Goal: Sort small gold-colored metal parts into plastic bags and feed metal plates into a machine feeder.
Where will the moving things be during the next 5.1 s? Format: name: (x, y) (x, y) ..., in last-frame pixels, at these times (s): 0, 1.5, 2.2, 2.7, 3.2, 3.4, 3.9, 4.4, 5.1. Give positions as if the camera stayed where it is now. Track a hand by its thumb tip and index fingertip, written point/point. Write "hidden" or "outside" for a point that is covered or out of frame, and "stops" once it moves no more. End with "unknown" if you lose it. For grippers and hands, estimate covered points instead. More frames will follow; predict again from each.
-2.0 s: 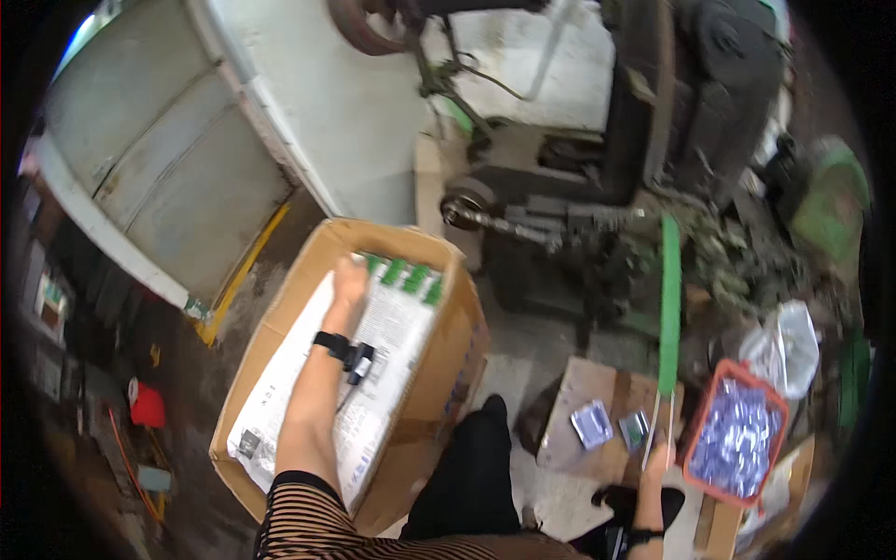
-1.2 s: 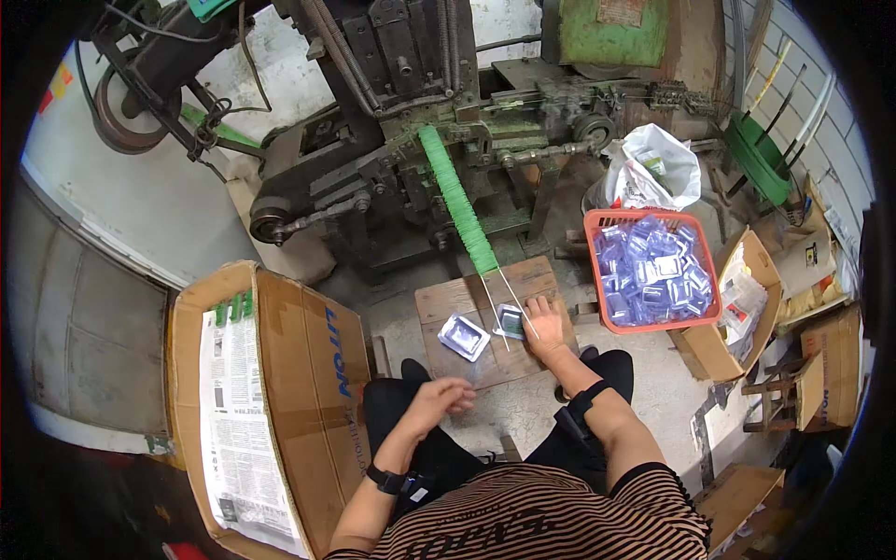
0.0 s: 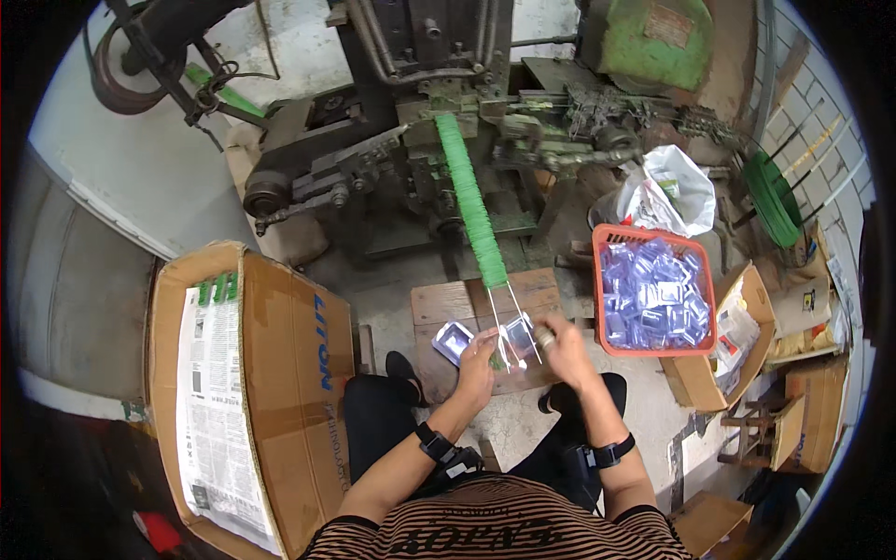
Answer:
clear plastic tray for green clips: (515, 340) (516, 359) (176, 313) (189, 298) stops
left hand: (491, 337)/(500, 330) (508, 332)/(527, 339) (166, 294)/(174, 300) (190, 310)/(189, 306) (196, 308)/(193, 309) (196, 309)/(192, 312) (146, 284)/(148, 271) (462, 383)/(476, 377) (493, 379)/(501, 380)
right hand: (539, 339)/(534, 324) (535, 356)/(526, 342) (558, 379)/(555, 368) (561, 394)/(558, 380) (564, 387)/(563, 378) (569, 396)/(566, 388) (541, 336)/(546, 325) (534, 328)/(534, 323) (537, 331)/(538, 327)

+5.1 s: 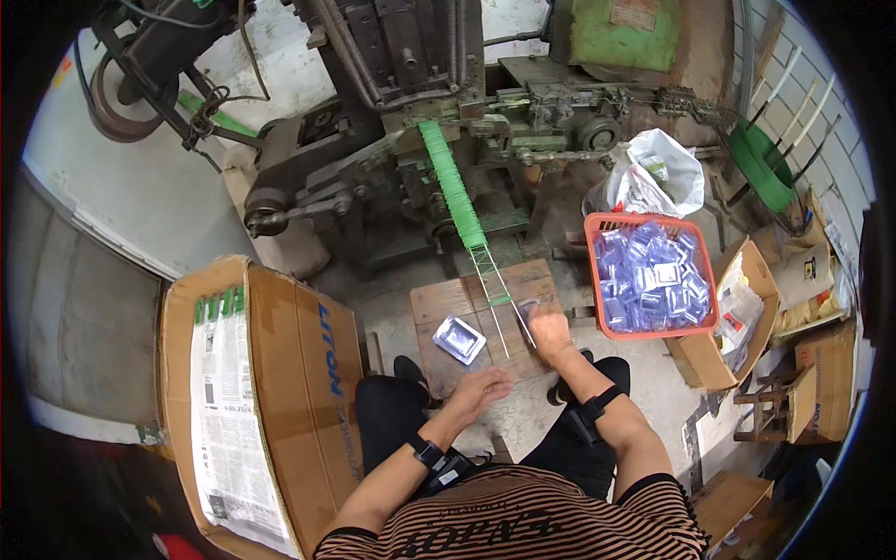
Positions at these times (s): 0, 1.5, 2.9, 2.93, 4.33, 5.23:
clear plastic tray for green clips: (528, 319) (498, 351) hidden hidden hidden (238, 340)
clear plastic tray for green clips: hidden hidden (518, 325) (517, 326) (509, 335) (496, 399)
left hand: (497, 372)/(505, 372) (495, 315)/(517, 320) (224, 296)/(225, 275) (224, 289)/(226, 265) (480, 323)/(513, 320) (496, 362)/(509, 375)
right hand: (536, 322)/(536, 318) (529, 335)/(516, 321) (525, 331)/(530, 329) (526, 330)/(530, 328) (518, 312)/(511, 306) (586, 330)/(582, 319)

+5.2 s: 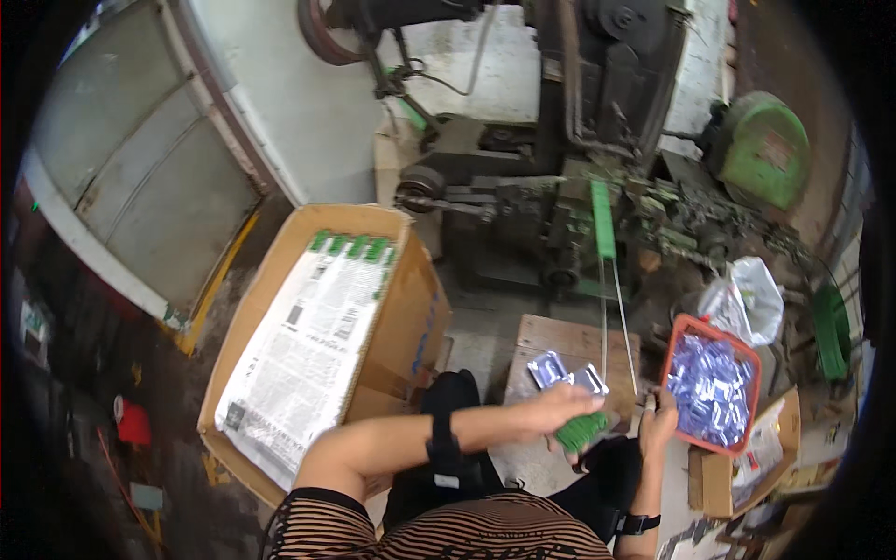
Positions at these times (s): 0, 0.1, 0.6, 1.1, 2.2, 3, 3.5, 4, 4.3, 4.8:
clear plastic tray for green clips: (581, 424) (536, 355) (360, 283) hidden hidden hidden hidden (357, 278) stops
clear plastic tray for green clips: hidden hidden hidden (586, 382) (557, 410) (593, 379) (602, 395) (473, 323) (329, 268) (344, 279)
left hand: (598, 392)/(597, 409) (556, 323)/(552, 338) (360, 271)/(359, 277) (384, 189)/(378, 173) (557, 381)/(568, 395) (580, 364)/(601, 375) (599, 369)/(613, 380) (476, 295)/(475, 302) (327, 251)/(325, 264) (341, 247)/(343, 238)
right hand: (651, 404)/(651, 394) (626, 400)/(630, 391) (604, 396)/(609, 386) (601, 394)/(602, 385) (631, 287)/(621, 240) (609, 358)/(606, 347) (623, 391)/(624, 378) (623, 400)/(630, 389) (619, 392)/(621, 388) (612, 392)/(612, 393)

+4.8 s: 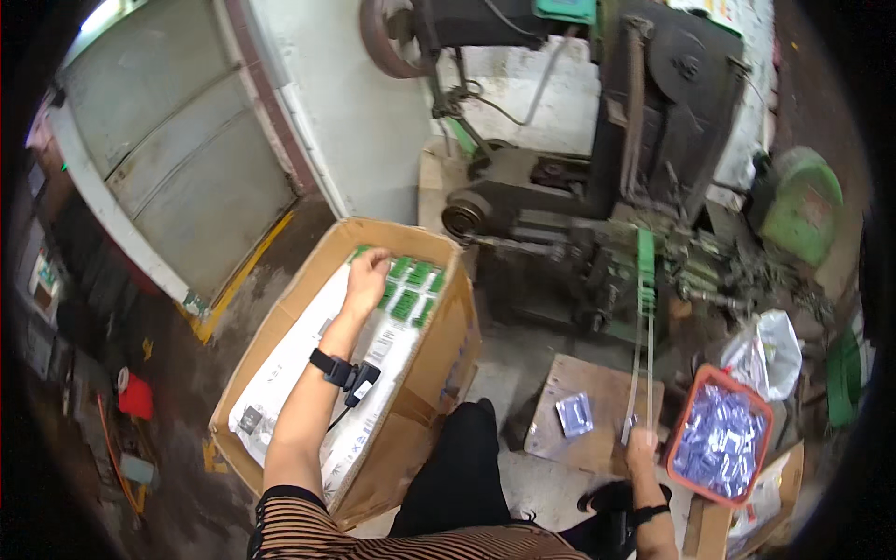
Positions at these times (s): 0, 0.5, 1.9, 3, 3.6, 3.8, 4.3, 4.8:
clear plastic tray for green clips: (629, 431) (689, 378) (627, 426) (624, 436) (603, 486) (596, 487) (588, 494) (509, 386)
left hand: (388, 263)/(389, 254) (653, 357)/(654, 329) (614, 420)/(632, 433) (627, 408)/(635, 419) (616, 454)/(623, 471) (613, 459)/(615, 473) (605, 479)/(606, 485) (521, 346)/(522, 363)
right hand: (632, 433)/(632, 434) (693, 394)/(693, 401) (651, 404)/(644, 395) (642, 431)/(643, 417) (629, 472)/(631, 455) (623, 470)/(625, 460) (630, 469)/(633, 458) (625, 434)/(628, 432)

